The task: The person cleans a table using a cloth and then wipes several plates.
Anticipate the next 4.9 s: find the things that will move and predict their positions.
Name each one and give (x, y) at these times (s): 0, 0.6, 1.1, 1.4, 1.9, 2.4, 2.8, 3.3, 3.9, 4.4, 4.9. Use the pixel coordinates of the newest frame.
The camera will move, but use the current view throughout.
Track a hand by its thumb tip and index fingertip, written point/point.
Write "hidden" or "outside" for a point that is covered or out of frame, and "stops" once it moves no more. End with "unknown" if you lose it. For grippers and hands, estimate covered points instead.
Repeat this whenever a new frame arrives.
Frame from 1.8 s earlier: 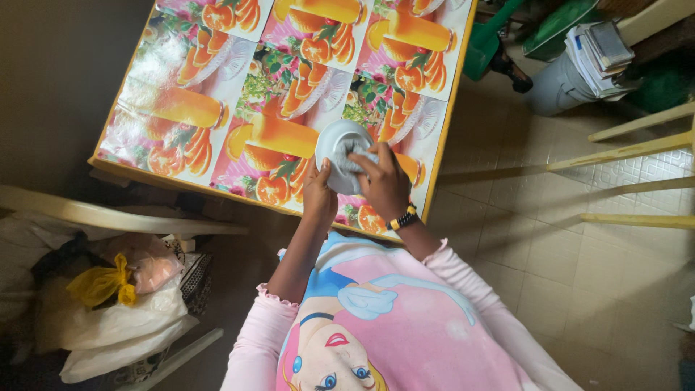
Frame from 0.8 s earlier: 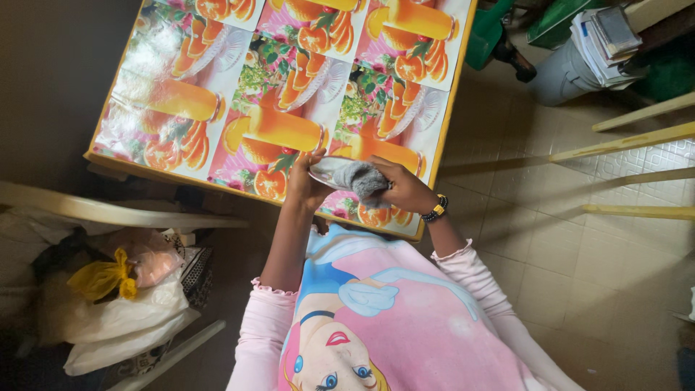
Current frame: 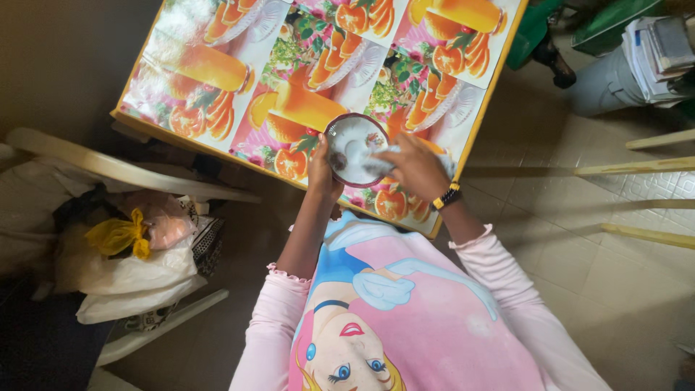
white saucer with red rim: (357, 150) (371, 159) (395, 155) (400, 153) (400, 149) (401, 143) stops
grey cloth: (380, 163) (387, 161) (433, 185) (424, 192) (454, 162) (426, 165) (426, 164) (431, 172) (427, 180) (436, 191) (446, 236)
left hand: (322, 135)/(340, 130) (342, 142)/(358, 142) (377, 127)/(382, 136) (388, 132)/(381, 135) (379, 135)/(379, 135) (367, 145)/(371, 133) (369, 149)/(375, 136) (369, 156)/(369, 146) (369, 156)/(369, 144) (368, 160)/(379, 157) (400, 179)/(412, 180)
right hand: (388, 172)/(371, 156) (386, 171)/(386, 149) (439, 178)/(430, 172) (423, 172)/(426, 173) (454, 156)/(477, 154) (428, 161)/(432, 156) (427, 161)/(431, 153) (440, 165)/(438, 161) (437, 172)/(437, 167) (453, 185)/(450, 178) (463, 234)/(461, 224)

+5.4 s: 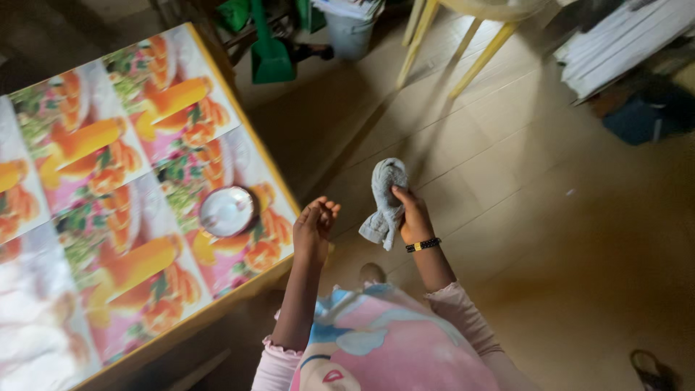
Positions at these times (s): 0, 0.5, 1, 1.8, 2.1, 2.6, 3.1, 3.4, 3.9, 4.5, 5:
grey cloth: (386, 201) (475, 178) (511, 110) (539, 20) outside outside outside outside outside outside outside
left hand: (315, 204)/(324, 199) (422, 161)/(431, 160) (466, 90)/(473, 92) (496, 2)/(503, 5) outside outside outside outside outside outside outside
right hand: (397, 188)/(391, 180) (490, 166)/(483, 159) (528, 99)/(521, 93) (554, 9)/(545, 7) outside outside outside outside outside outside outside

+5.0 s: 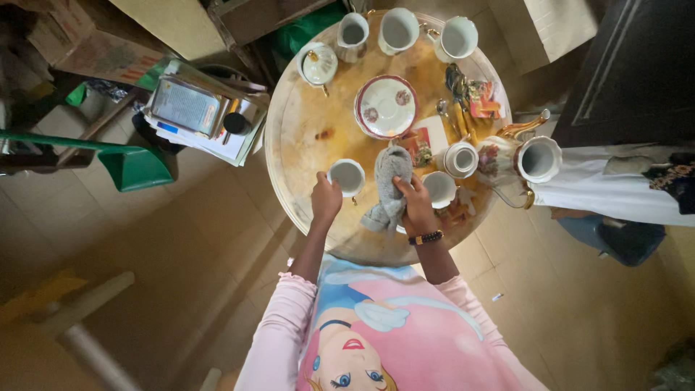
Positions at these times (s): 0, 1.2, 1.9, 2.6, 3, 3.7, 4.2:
grey cloth: (389, 187) (409, 192) (432, 184) (270, 295) outside outside outside
white saucer with red rim: (386, 106) (385, 106) (376, 151) (291, 271) outside outside outside
left hand: (336, 180)/(326, 177) (364, 114)/(356, 120) (349, 158)/(348, 170) (257, 281)/(259, 264) outside outside outside
right hand: (397, 179)/(393, 170) (421, 182)/(416, 175) (444, 181)/(453, 159) (288, 298)/(259, 300) outside outside outside

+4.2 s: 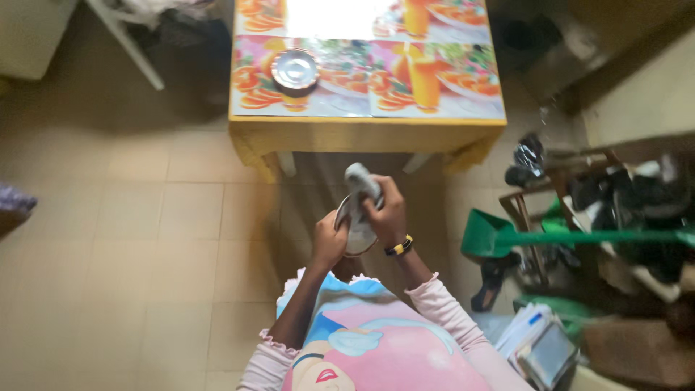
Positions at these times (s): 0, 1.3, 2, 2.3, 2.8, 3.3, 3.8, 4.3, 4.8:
grey cloth: (362, 193) (115, 116) (147, 37) (144, 6) outside outside outside outside outside
white saucer with red rim: (355, 226) (170, 143) (130, 49) (139, 26) outside outside outside outside outside
left hand: (347, 216)/(347, 219) (166, 150)/(166, 145) (115, 52)/(122, 53) (115, 21)/(128, 27) outside outside outside outside outside
right hand: (368, 195)/(372, 180) (120, 105)/(120, 93) (143, 21)/(148, 5) (149, 3)/outside outside outside outside outside outside

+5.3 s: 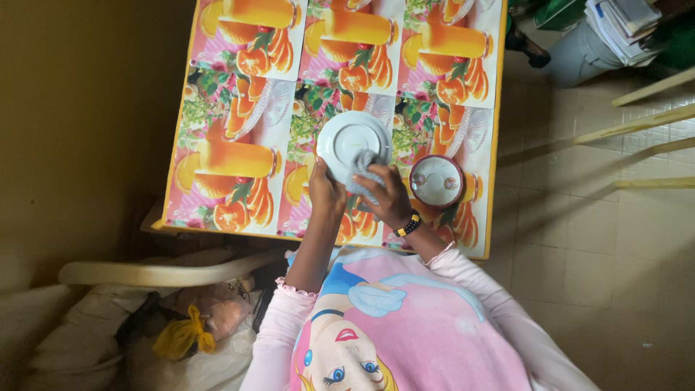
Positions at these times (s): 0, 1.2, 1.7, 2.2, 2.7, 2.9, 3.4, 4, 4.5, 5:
grey cloth: (366, 174) (368, 183) (382, 201) (373, 175) (373, 188) (370, 189) (368, 195) (365, 213) stops
white saucer with red rim: (354, 149) (349, 153) (345, 163) (332, 169) (337, 173) stops
left hand: (317, 159)/(330, 149) (315, 157)/(326, 151) (305, 155)/(317, 152) (308, 166)/(317, 161) (316, 165)/(321, 157) (317, 169)/(309, 151) (343, 195)/(341, 168) (308, 184)/(300, 173) (311, 185)/(309, 187) (311, 183)/(310, 185)
right hand: (362, 194)/(356, 176) (361, 181)/(360, 161) (375, 173)/(373, 166) (365, 182)/(366, 164) (367, 183)/(371, 170) (365, 185)/(368, 171) (362, 190)/(365, 176) (355, 188)/(363, 188) stops

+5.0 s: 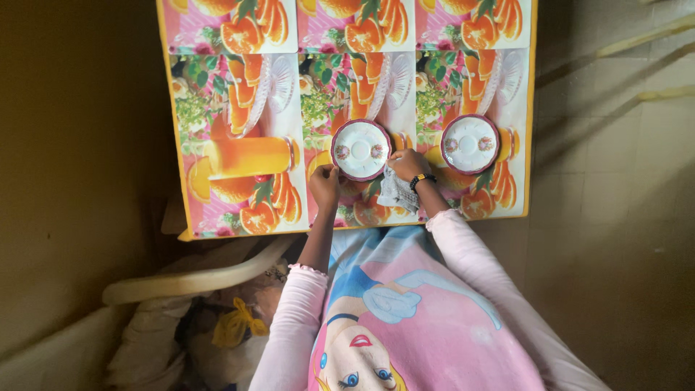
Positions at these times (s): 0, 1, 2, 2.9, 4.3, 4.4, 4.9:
grey cloth: (396, 189) (430, 222) (527, 226) (485, 191) outside outside outside
left hand: (336, 168)/(334, 169) (382, 197)/(389, 195) (463, 192)/(463, 188) (447, 167)/(441, 171) (689, 169)/outside outside outside
right hand: (388, 162)/(391, 161) (442, 192)/(433, 184) (546, 209)/(541, 196) (479, 164)/(476, 170) outside outside outside

